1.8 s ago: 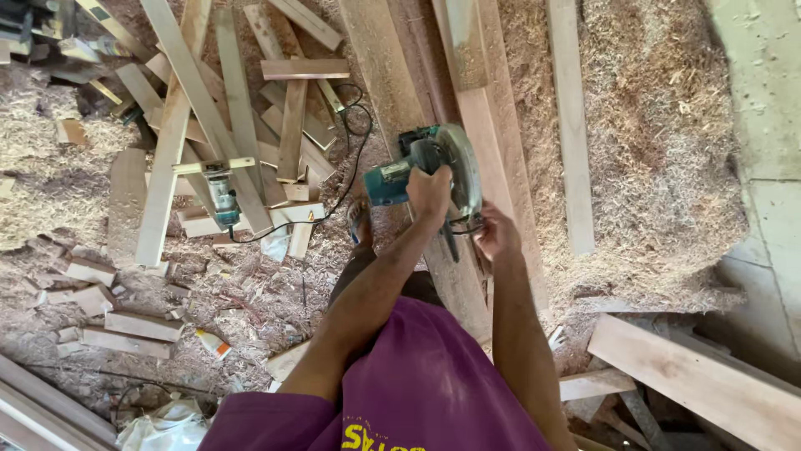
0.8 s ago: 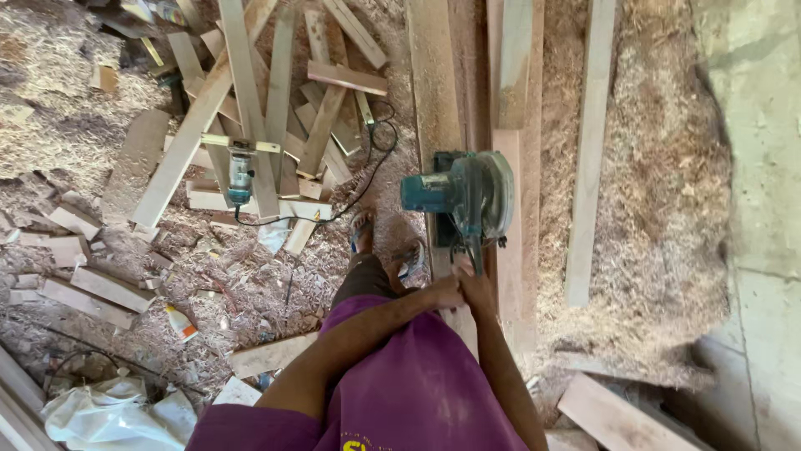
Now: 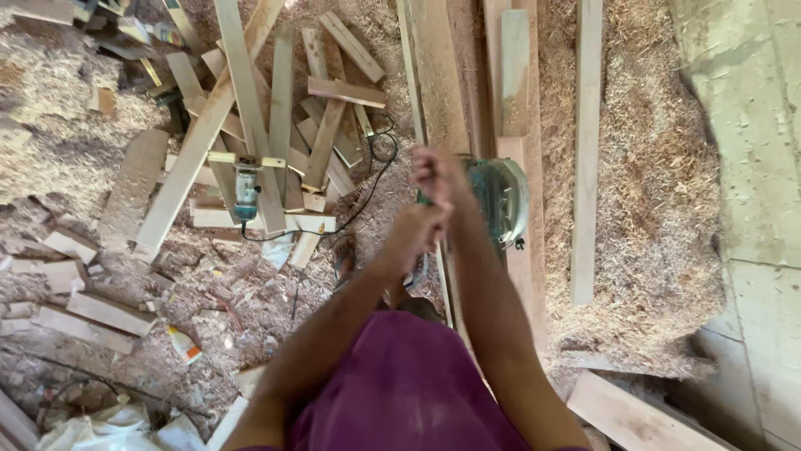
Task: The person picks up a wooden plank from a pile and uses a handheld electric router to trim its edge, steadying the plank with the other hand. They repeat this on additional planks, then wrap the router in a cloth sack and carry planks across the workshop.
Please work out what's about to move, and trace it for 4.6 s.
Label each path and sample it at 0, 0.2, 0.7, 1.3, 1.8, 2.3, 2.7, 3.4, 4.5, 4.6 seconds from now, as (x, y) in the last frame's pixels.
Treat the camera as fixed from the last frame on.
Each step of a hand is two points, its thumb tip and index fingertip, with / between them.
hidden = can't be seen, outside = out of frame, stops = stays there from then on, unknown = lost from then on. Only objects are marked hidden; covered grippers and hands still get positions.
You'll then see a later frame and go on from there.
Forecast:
black saw power cord with plug: (433, 219) (361, 245) (439, 249) (401, 238) (344, 250) (372, 209) (378, 282) (409, 225) (380, 204) (375, 206)
left hand: (445, 207)/(443, 222) (367, 226)/(368, 243) (435, 264)/(444, 258) (397, 249)/(408, 232) (298, 232)/(297, 239) (371, 229)/(368, 220) (259, 210)/(258, 217) (348, 274)/(348, 270) (329, 180)/(335, 180) (322, 169)/(328, 172)
right hand: (406, 133)/(398, 135) (365, 208)/(358, 209) (448, 182)/(433, 174) (519, 261)/(507, 242) (414, 253)/(417, 260) (385, 156)/(383, 156) (530, 343)/(529, 342) (342, 282)/(328, 249) (346, 139)/(354, 136) (349, 135)/(359, 132)

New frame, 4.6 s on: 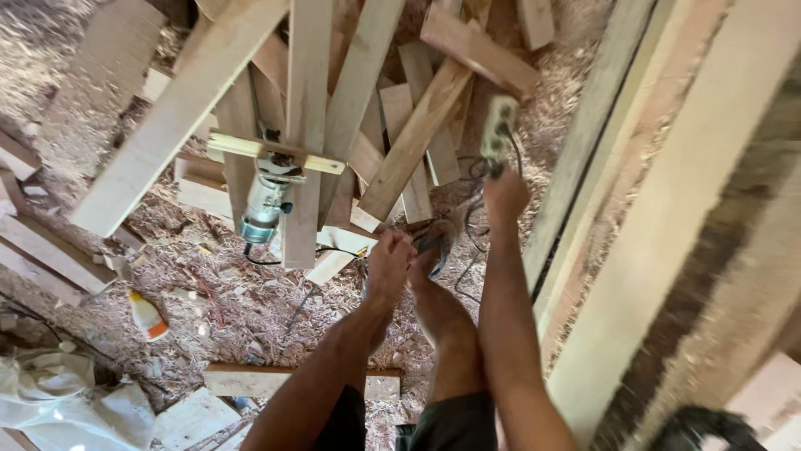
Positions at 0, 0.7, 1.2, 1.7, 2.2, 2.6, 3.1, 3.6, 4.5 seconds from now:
black saw power cord with plug: (466, 276) (520, 404) (516, 385) (527, 390) (527, 384) outside (505, 335) stops
cream power strip: (499, 128) (419, 265) (400, 255) (431, 280) (444, 291) (500, 260) (496, 162) stops
handheld router with wooden fence: (269, 194) (269, 194) (269, 194) (269, 194) (269, 194) (269, 194) (269, 194) (270, 187) (131, 283)
long grayish grooved plank: (307, 100) (307, 100) (307, 100) (307, 100) (307, 100) (307, 100) (307, 100) (307, 100) (226, 139)
left hand: (415, 222)/(421, 226) (457, 317)/(452, 285) (438, 345)/(420, 296) (468, 396)/(441, 339) (478, 405)/(459, 354) (449, 331)/(427, 288) (292, 327)/(286, 312) (241, 311)/(223, 284) (154, 268)/(112, 278)
right hand: (479, 158)/(498, 156) (498, 427)/(497, 409) (459, 398)/(457, 387) (464, 394)/(473, 393) (465, 397)/(476, 399) (534, 326)/(566, 308) (279, 256)/(280, 252) (225, 205)/(232, 196) (282, 209)/(324, 204)

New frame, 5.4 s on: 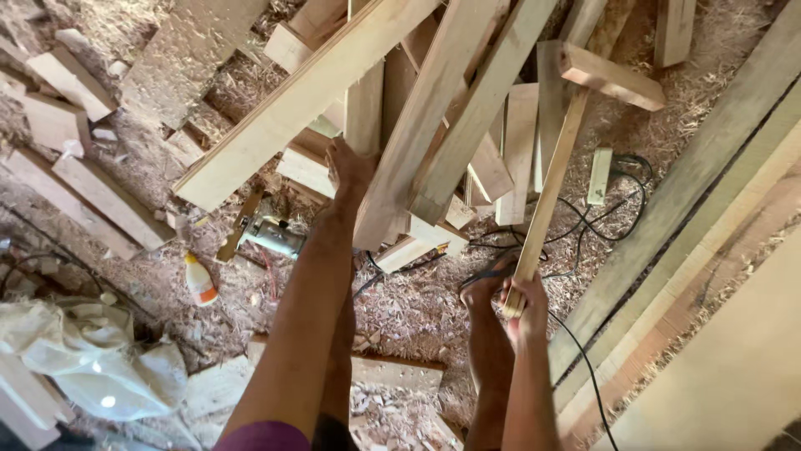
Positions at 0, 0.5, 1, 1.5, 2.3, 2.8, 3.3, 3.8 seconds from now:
brown knotty wooden plank: (548, 194) (444, 238) (516, 320) (573, 230) hidden hidden hidden hidden
short pale grooved plank: (364, 106) (363, 268) (491, 308) (524, 246) (662, 44) (662, 44) (662, 44) hidden
long grayish grooved plank: (423, 113) (423, 113) (423, 113) (422, 123) (428, 121) (425, 123) (422, 307) outside
dark gray-green wooden plank: (396, 88) (396, 88) (396, 88) (396, 88) (367, 163) (291, 191) outside outside
left hand: (393, 138)/(334, 117) (375, 319)/(388, 315) (490, 377)/(478, 343) (378, 178)/(336, 184) (374, 140)/(358, 134) (377, 185)/(379, 173) (364, 396)/(382, 391) outside
right hand: (508, 251)/(514, 240) (419, 391)/(422, 337) (470, 426)/(459, 400) (514, 325)/(498, 290) (375, 202)/(443, 153) (358, 213)/(401, 184) outside/(373, 416) outside

